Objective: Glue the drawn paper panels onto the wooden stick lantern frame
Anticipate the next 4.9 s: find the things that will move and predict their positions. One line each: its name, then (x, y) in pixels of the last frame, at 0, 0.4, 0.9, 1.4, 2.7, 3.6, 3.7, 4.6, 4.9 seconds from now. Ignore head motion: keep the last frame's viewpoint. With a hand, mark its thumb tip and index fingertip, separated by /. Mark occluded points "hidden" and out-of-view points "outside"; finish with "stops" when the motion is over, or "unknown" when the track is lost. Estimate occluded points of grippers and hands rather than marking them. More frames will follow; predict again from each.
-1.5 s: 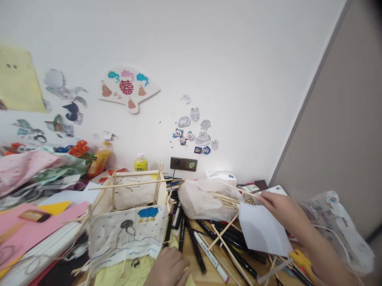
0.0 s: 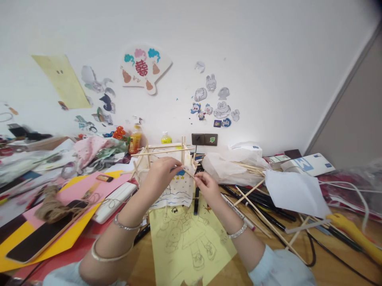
long wooden stick: (192, 176) (191, 175) (191, 175) (191, 175) (239, 217) (260, 218) (259, 218) (258, 218) (241, 211)
left hand: (184, 166)/(181, 168) (182, 167)/(181, 169) (180, 168)/(181, 169) (180, 167)/(180, 168) (226, 219)/(229, 217) (217, 223)/(225, 226) (217, 223)/(224, 227) (216, 222)/(222, 227) (211, 219)/(219, 218)
right hand: (194, 179)/(193, 178) (193, 177)/(194, 179) (192, 177)/(193, 179) (193, 177)/(193, 179) (230, 216)/(228, 221) (223, 217)/(225, 221) (223, 217)/(225, 221) (225, 219)/(225, 222) (269, 200)/(263, 203)

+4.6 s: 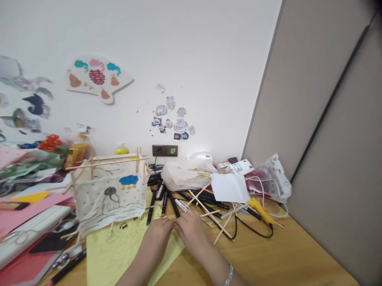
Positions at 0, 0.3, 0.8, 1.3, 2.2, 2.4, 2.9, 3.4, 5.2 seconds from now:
long wooden stick: (204, 215) (191, 213) (187, 206) (184, 204) (189, 204) (187, 205) (186, 205) (180, 202) (181, 199)
white paper sheet: (230, 188) (231, 186) (234, 167) (234, 154) (240, 174) stops
left hand: (168, 228)/(174, 232) (164, 226)/(172, 224) (163, 220)/(168, 219) (164, 217)/(168, 219) (162, 219)/(167, 223) (163, 220)/(166, 226) (162, 218)/(166, 223) (161, 215)/(163, 217) (160, 214)/(164, 219)
right hand: (177, 223)/(176, 226) (209, 197)/(207, 201) (239, 177)/(234, 167) (230, 172)/(225, 168) (213, 196)/(208, 192) (209, 200)/(204, 197) (206, 203)/(201, 206) (198, 212)/(196, 215) unknown

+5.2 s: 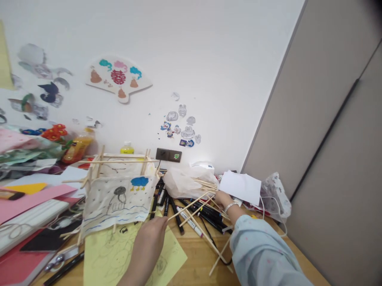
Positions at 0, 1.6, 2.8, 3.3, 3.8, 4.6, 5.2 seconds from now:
long wooden stick: (186, 207) (201, 225) (191, 189) (199, 188) (205, 217) (190, 219) (165, 205)
red and yellow scissors: hidden hidden (207, 195) (218, 207) (219, 209) (237, 202) (187, 209)
left hand: (165, 220)/(167, 227) (179, 236)/(183, 246) (195, 199)/(195, 201) (201, 198)/(200, 201) (210, 216)/(208, 226) (160, 214)/(164, 217) (145, 179)/(145, 180)

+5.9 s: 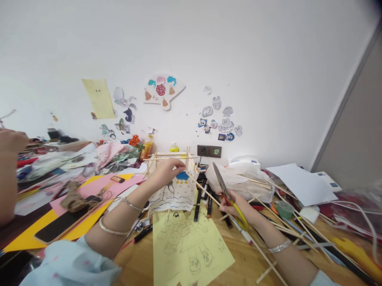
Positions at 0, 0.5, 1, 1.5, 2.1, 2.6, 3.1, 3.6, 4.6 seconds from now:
long wooden stick: (203, 189) (204, 188) (204, 185) (203, 185) (204, 189) (204, 192) (206, 192) (206, 191) (221, 203)
red and yellow scissors: (227, 197) (226, 196) (223, 192) (221, 193) (219, 188) (232, 189) (240, 188) (236, 186) (282, 207)
left hand: (184, 168)/(185, 170) (187, 170)/(186, 172) (185, 167)/(185, 167) (185, 167)/(185, 167) (187, 167)/(187, 170) (187, 169)/(188, 171) (188, 169)/(189, 172) (191, 170)/(190, 173) (229, 201)/(230, 220)
right hand: (219, 208)/(217, 195) (216, 206)/(216, 192) (213, 199)/(214, 187) (212, 200)/(213, 188) (209, 197)/(210, 186) (229, 192)/(227, 181) (244, 189)/(237, 181) (245, 187)/(238, 183) (298, 201)/(278, 194)

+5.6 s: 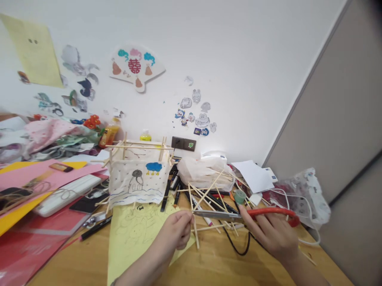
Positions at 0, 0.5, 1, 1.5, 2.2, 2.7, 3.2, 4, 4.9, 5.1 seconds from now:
long wooden stick: (207, 193) (220, 162) (226, 178) (226, 181) (225, 184) (228, 188) (239, 188) (235, 199) (224, 194) (225, 193)
red and yellow scissors: (242, 218) (224, 216) (214, 208) (215, 211) (217, 210) (217, 213) (212, 210) (204, 203) stops
left hand: (196, 211)/(190, 223) (204, 177)/(200, 190) (207, 187)/(200, 199) (210, 190)/(203, 203) (205, 196)/(202, 206) (207, 198)/(203, 209) (210, 187)/(204, 175) (179, 166)/(197, 168) (178, 166)/(194, 174) (179, 167)/(194, 174)
right hand: (254, 214)/(240, 207) (221, 233)/(217, 207) (210, 217)/(205, 196) (207, 217)/(202, 198) (214, 216)/(204, 199) (209, 220)/(205, 202) (206, 221)/(209, 195) (204, 210)/(213, 193) (208, 214)/(210, 199) (209, 215)/(210, 202)

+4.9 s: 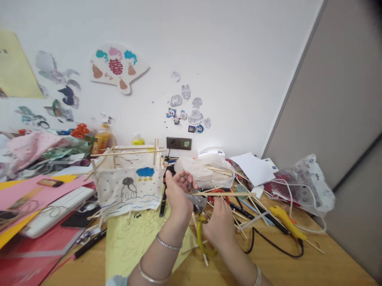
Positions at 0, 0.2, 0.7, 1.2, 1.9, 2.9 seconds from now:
long wooden stick: (221, 194) (222, 193) (224, 190) (225, 195) (227, 175) (229, 181)
red and yellow scissors: (203, 206) (203, 205) (203, 204) (203, 208) (212, 207) (214, 211)
left hand: (170, 169)/(188, 175) (171, 170)/(188, 176) (174, 168)/(188, 176) (173, 168)/(189, 178) (200, 192)/(205, 191) (201, 197)/(204, 201)

